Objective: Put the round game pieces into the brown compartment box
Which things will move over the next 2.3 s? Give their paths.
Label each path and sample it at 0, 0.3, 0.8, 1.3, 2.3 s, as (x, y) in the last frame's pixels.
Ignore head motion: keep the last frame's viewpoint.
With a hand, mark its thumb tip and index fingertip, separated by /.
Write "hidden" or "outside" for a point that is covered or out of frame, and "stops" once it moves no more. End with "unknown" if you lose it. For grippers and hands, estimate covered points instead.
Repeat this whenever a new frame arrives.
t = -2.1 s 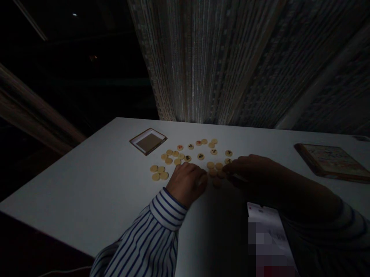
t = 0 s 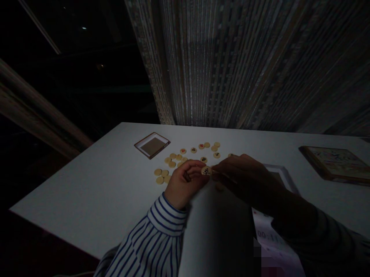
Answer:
round wooden game piece with black character: (206, 172) (202, 169) (203, 173) (212, 172) (275, 175)
left hand: (210, 179)/(205, 166) (207, 175)/(201, 165) (205, 168)/(200, 169) (210, 171)/(212, 164) (275, 172)/(268, 167)
right hand: (217, 176)/(215, 175) (218, 177)/(215, 176) (220, 176)/(219, 180) (220, 179)/(216, 175) (279, 182)/(267, 169)

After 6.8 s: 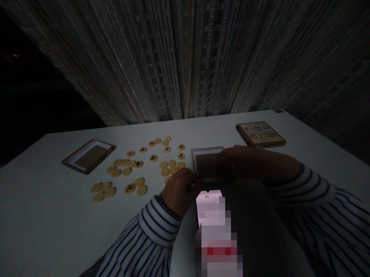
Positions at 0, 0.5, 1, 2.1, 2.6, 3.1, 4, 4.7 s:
round wooden game piece with black character: (142, 190) (142, 190) (142, 190) (142, 190) (142, 191) (130, 187) (121, 183) (123, 183)
left hand: (200, 180)/(202, 179) (174, 161)/(176, 162) (137, 162)/(141, 162) (146, 195)/(140, 190) (145, 194)/(141, 190) (132, 190)/(131, 181) (114, 184)/(122, 173) (117, 185)/(126, 174)
right hand: (225, 171)/(218, 174) (221, 151)/(221, 156) (214, 154)/(212, 156) (155, 174)/(161, 177) (156, 175)/(163, 178) (158, 174)/(165, 178) stops

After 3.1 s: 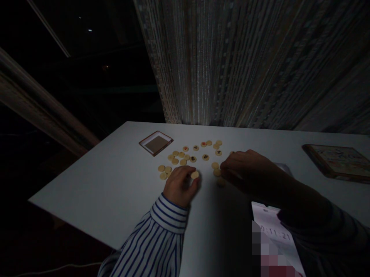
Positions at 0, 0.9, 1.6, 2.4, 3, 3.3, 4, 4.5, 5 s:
round wooden game piece with black character: (195, 175) (194, 169) (195, 170) (194, 173) (194, 174) (197, 175) (241, 166) (276, 170) (275, 180)
left hand: (196, 178)/(196, 171) (193, 169)/(193, 162) (195, 170)/(194, 164) (201, 178)/(193, 169) (201, 175)/(194, 173) (204, 177)/(196, 173) (255, 173)/(237, 164) (291, 176)/(272, 169) (284, 184)/(268, 177)
right hand: (225, 172)/(230, 177) (225, 173)/(229, 178) (225, 174)/(228, 178) (225, 174)/(229, 178) (225, 174)/(228, 179) (229, 173)/(228, 175) (286, 178)/(279, 180) (309, 187)/(301, 186) (298, 194)/(287, 187)

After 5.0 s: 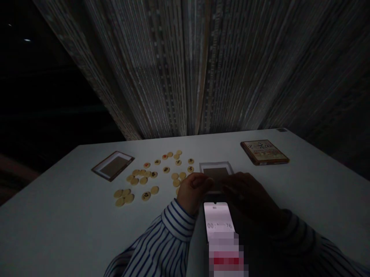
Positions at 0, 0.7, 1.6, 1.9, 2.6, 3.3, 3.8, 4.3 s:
left hand: (215, 182)/(207, 179) (210, 179)/(209, 180) (215, 182)/(212, 182) (215, 181)/(212, 183) (216, 183)/(214, 180) (216, 184)/(216, 183) (215, 185)/(215, 184) (211, 184)/(212, 183)
right hand: (225, 188)/(220, 184) (222, 192)/(211, 184) (221, 194)/(212, 183) (221, 194)/(213, 183) (222, 192)/(215, 182) (221, 191)/(215, 182) (220, 192)/(213, 183) (222, 189)/(216, 182)

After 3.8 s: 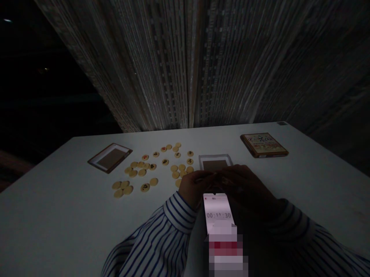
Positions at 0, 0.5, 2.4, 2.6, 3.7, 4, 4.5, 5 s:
left hand: (216, 177)/(215, 175) (212, 175)/(212, 174) (202, 179)/(203, 174) stops
right hand: (221, 183)/(214, 175) (223, 180)/(217, 174) (213, 173)/(211, 175) (218, 181)/(213, 184) (219, 179)/(215, 184) (223, 177)/(216, 181) (220, 178)/(214, 182) (219, 177)/(217, 183)

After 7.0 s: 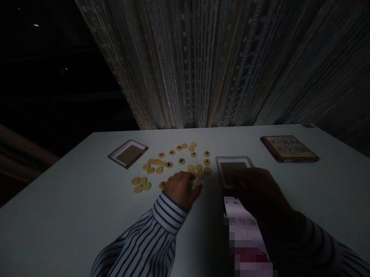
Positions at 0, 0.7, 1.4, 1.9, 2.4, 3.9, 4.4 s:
round wooden game piece: (197, 182) (198, 182) (196, 171) (194, 171) (194, 173) hidden hidden
left hand: (198, 185)/(193, 179) (197, 186)/(195, 181) (197, 173)/(195, 167) (193, 169)/(193, 163) (193, 169)/(195, 166) (164, 155)/(166, 154) (164, 175)/(164, 173)
right hand: (236, 181)/(227, 179) (231, 187)/(225, 183) (231, 187)/(225, 183) (232, 186)/(225, 183) (228, 186)/(223, 181) (189, 180)/(191, 184) (181, 185)/(184, 187)

